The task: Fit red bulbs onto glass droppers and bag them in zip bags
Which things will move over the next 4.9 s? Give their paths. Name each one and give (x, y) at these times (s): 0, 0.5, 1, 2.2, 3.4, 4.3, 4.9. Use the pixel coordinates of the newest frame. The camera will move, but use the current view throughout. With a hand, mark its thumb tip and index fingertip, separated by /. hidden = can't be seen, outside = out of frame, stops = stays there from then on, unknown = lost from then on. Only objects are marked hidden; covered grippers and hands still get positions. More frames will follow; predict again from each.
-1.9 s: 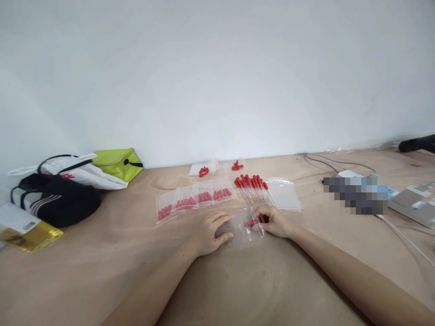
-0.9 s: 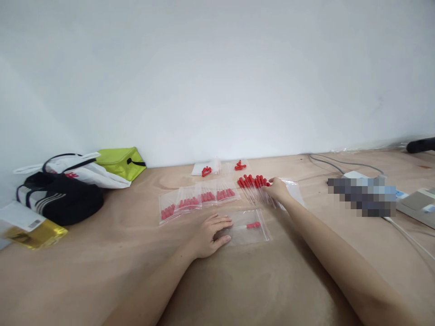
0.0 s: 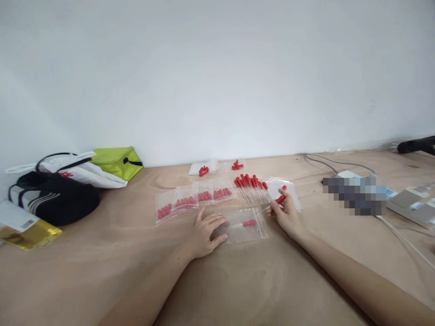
glass dropper with red bulb: (275, 205) (245, 220) (241, 224) (241, 224) (241, 224) hidden hidden
glass dropper with red bulb: hidden (298, 205) (298, 205) hidden (243, 219) (239, 225) (239, 225)
right hand: (274, 200)/(277, 189) (259, 218)/(255, 213) (263, 216)/(256, 204) (265, 216)/(263, 218) (247, 218)/(255, 212) (254, 235)/(246, 206) (268, 192)/(270, 190)

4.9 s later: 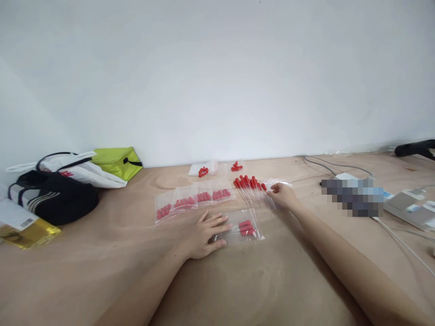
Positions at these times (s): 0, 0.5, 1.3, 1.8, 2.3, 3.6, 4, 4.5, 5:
glass dropper with red bulb: (267, 194) (272, 198) (247, 219) (239, 224) (239, 223) (239, 223) hidden hidden hidden
glass dropper with red bulb: hidden hidden (263, 194) (263, 194) (263, 194) (263, 206) (243, 217) (235, 216) hidden
right hand: (267, 194)/(269, 191) (269, 194)/(276, 182) (252, 219)/(256, 217) (248, 214)/(255, 225) (265, 196)/(267, 197) (264, 203)/(266, 203) (247, 215)/(252, 214) (250, 208)/(250, 212) (247, 218)/(251, 222)

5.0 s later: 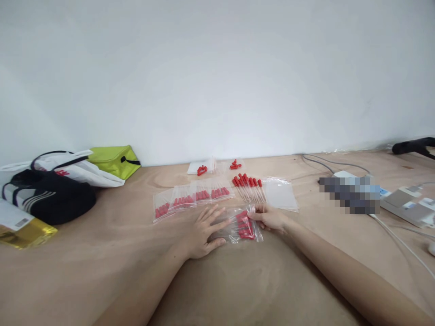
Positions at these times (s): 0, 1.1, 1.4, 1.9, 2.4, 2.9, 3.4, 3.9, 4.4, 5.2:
clear zip bag: (239, 225) (205, 192) stops
clear zip bag: (280, 194) (280, 194) (280, 193) (281, 191) (229, 229) (221, 225) (222, 224) (222, 224) (231, 225) hidden
left hand: (224, 240)/(232, 221) (204, 191)/(198, 182) (206, 194)/(203, 185) (223, 222)/(227, 213) (223, 248)/(236, 224) (232, 243)/(231, 222) (232, 242)/(232, 222) (231, 239)/(231, 223) (226, 236)/(231, 218) unknown
right hand: (245, 216)/(249, 220) (284, 190)/(289, 189) (285, 194)/(294, 189) (290, 180)/(291, 182) (246, 219)/(238, 224) (253, 233)/(246, 227) (250, 235)/(242, 227) (246, 258)/(231, 235) (248, 209)/(250, 213) (260, 185)/(268, 175)

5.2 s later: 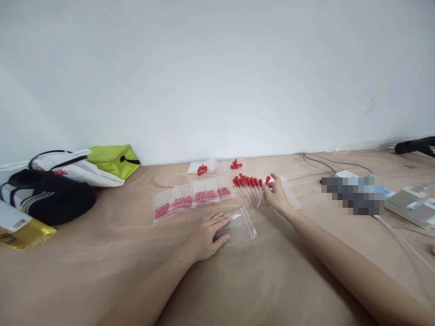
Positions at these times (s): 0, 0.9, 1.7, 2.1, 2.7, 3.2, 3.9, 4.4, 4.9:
glass dropper with red bulb: (264, 191) (241, 228) stops
glass dropper with red bulb: hidden hidden hidden (255, 192) (273, 201) (277, 201) (248, 218) (239, 225) (239, 225)
right hand: (262, 185)/(269, 174) (250, 230)/(247, 227) (245, 189)/(248, 187) (243, 187)/(245, 189) (272, 196)/(273, 202) (277, 196)/(280, 194) (256, 217)/(258, 211) (256, 208)/(256, 213) unknown

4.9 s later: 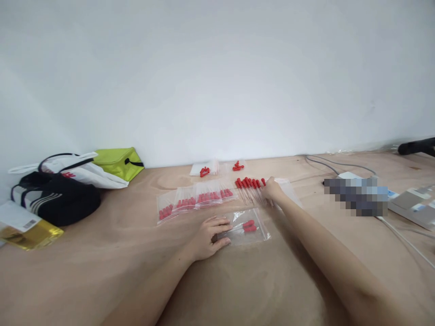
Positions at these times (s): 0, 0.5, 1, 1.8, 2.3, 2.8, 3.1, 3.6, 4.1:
glass dropper with red bulb: (270, 198) (273, 204) (247, 218) (243, 223) (243, 223) hidden hidden hidden hidden
glass dropper with red bulb: hidden hidden hidden hidden (259, 191) (273, 202) (273, 203) (260, 212) (243, 221)

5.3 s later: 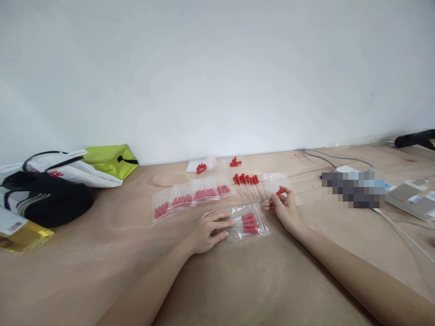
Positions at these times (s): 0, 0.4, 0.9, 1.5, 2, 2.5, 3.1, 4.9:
clear zip bag: (245, 222) (245, 222) (244, 221) (243, 220) (243, 219) (243, 219) (229, 225) (220, 189)
clear zip bag: (281, 186) (281, 186) (281, 186) (281, 186) (281, 186) (281, 186) (281, 186) (248, 230)
glass dropper with red bulb: (274, 197) (273, 200) (254, 209) (242, 213) (239, 212) hidden hidden hidden
left hand: (227, 234)/(236, 224) (228, 234)/(235, 220) (227, 234)/(232, 215) (227, 234)/(236, 222) (227, 234)/(236, 224) (225, 230)/(229, 208) (234, 216)/(232, 207) (235, 245)/(241, 225)
right hand: (272, 193)/(279, 189) (272, 196)/(278, 196) (257, 208)/(262, 206) (251, 206)/(257, 212) (255, 200)/(256, 204) (254, 204)/(254, 206) (252, 220)/(256, 224) (241, 263)/(233, 254)

